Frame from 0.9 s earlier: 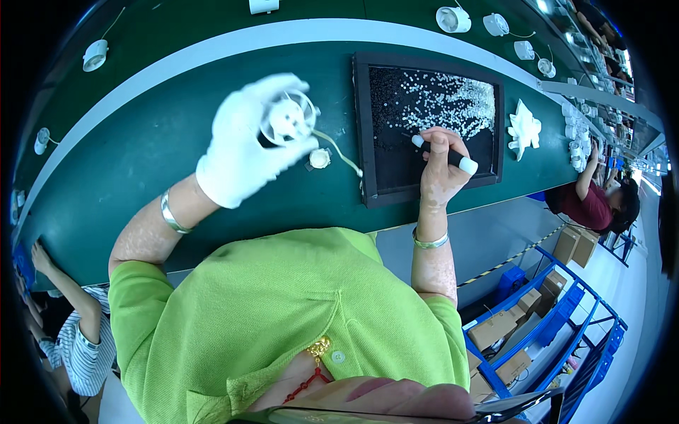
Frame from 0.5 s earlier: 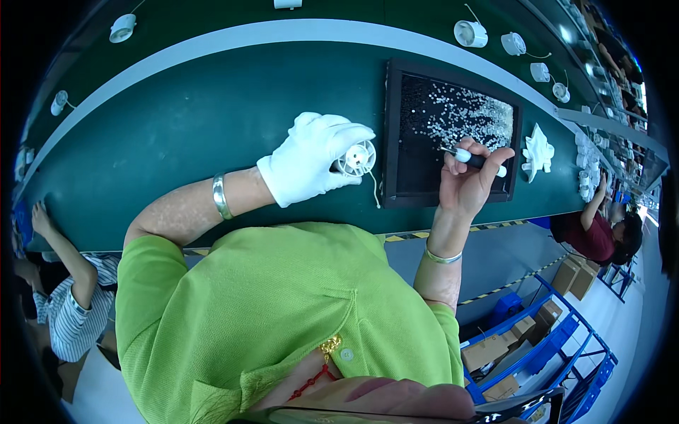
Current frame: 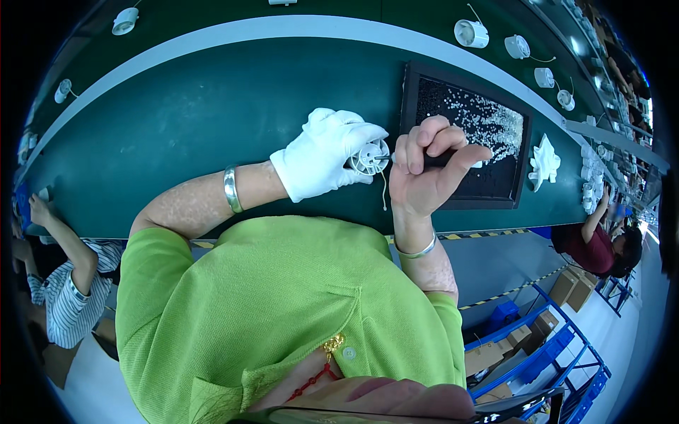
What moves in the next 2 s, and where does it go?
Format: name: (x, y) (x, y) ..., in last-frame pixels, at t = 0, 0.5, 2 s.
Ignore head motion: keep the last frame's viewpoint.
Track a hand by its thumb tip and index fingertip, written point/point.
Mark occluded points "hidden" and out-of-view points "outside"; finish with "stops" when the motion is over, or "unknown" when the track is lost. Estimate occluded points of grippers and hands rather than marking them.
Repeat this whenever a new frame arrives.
black screwdriver with white ends: (438, 160) (418, 164) (496, 187)
left hand: (364, 180)/(383, 135) (365, 177)/(382, 136) (468, 4)/outside
right hand: (491, 155)/(437, 150) (449, 162)/(404, 159) (510, 168)/(487, 168)

